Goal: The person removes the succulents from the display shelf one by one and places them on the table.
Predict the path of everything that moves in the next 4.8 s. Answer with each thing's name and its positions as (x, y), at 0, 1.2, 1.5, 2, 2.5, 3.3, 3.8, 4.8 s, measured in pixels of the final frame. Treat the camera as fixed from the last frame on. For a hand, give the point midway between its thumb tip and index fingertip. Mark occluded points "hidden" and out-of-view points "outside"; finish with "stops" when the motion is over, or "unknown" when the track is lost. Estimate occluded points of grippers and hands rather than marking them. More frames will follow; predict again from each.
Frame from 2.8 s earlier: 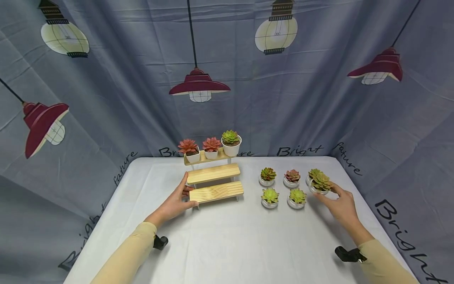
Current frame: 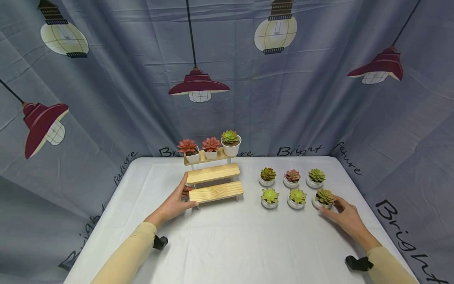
right hand: (333, 203) (319, 178) (299, 172) (273, 161) (257, 155) (240, 148) (236, 146) (235, 147)

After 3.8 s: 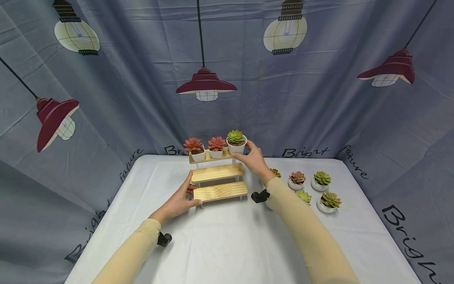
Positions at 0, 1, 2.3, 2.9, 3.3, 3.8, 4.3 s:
green succulent in large round white pot: (236, 143) (237, 142) (253, 153) (262, 169) (264, 180) (268, 193) (269, 213)
right hand: (241, 146) (241, 147) (258, 159) (266, 175) (268, 186) (273, 202) (275, 219)

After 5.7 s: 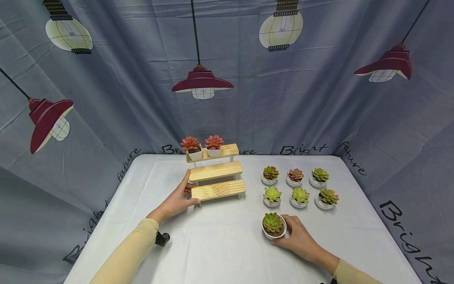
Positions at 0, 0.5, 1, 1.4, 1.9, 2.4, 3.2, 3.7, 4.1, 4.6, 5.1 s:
right hand: (277, 229) (278, 229) (279, 229) (287, 226) (298, 207) (287, 184) (258, 159) (246, 150) (238, 147) (230, 145) (224, 146)

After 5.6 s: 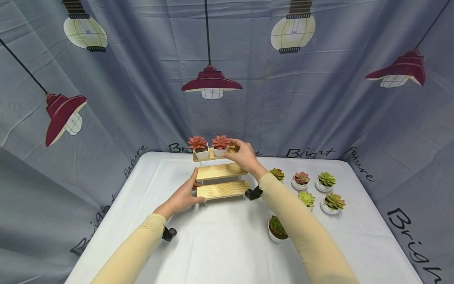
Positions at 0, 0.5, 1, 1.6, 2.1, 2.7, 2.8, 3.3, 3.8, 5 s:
pink-red succulent in square white pot: (221, 145) (220, 145) (220, 145) (221, 145) (227, 144) (240, 147) (243, 149) (254, 156) (269, 164) (309, 194)
right hand: (229, 146) (227, 148) (227, 148) (227, 148) (234, 146) (248, 149) (251, 150) (261, 157) (277, 165) (317, 196)

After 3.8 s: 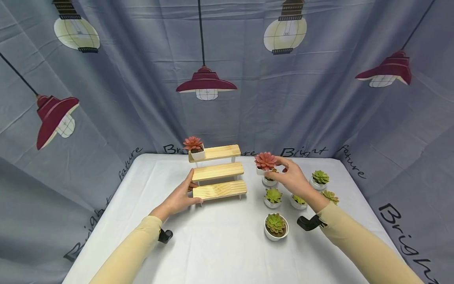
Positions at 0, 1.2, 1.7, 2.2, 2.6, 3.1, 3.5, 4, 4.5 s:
pink-red succulent in square white pot: (265, 163) (305, 192) (308, 211) (308, 222) (309, 225) stops
right hand: (272, 164) (311, 193) (315, 213) (315, 223) (314, 227) (314, 229) (315, 229) (318, 229) (328, 210)

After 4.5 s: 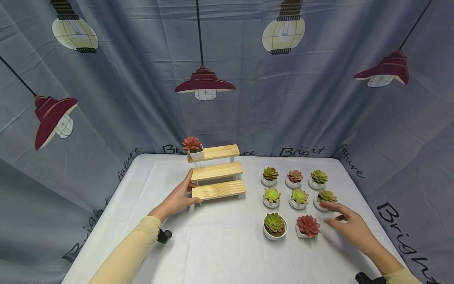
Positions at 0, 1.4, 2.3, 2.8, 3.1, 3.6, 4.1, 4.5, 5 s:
right hand: (326, 210) (265, 174) (238, 153) (228, 150) (219, 149) (207, 148) (204, 148) stops

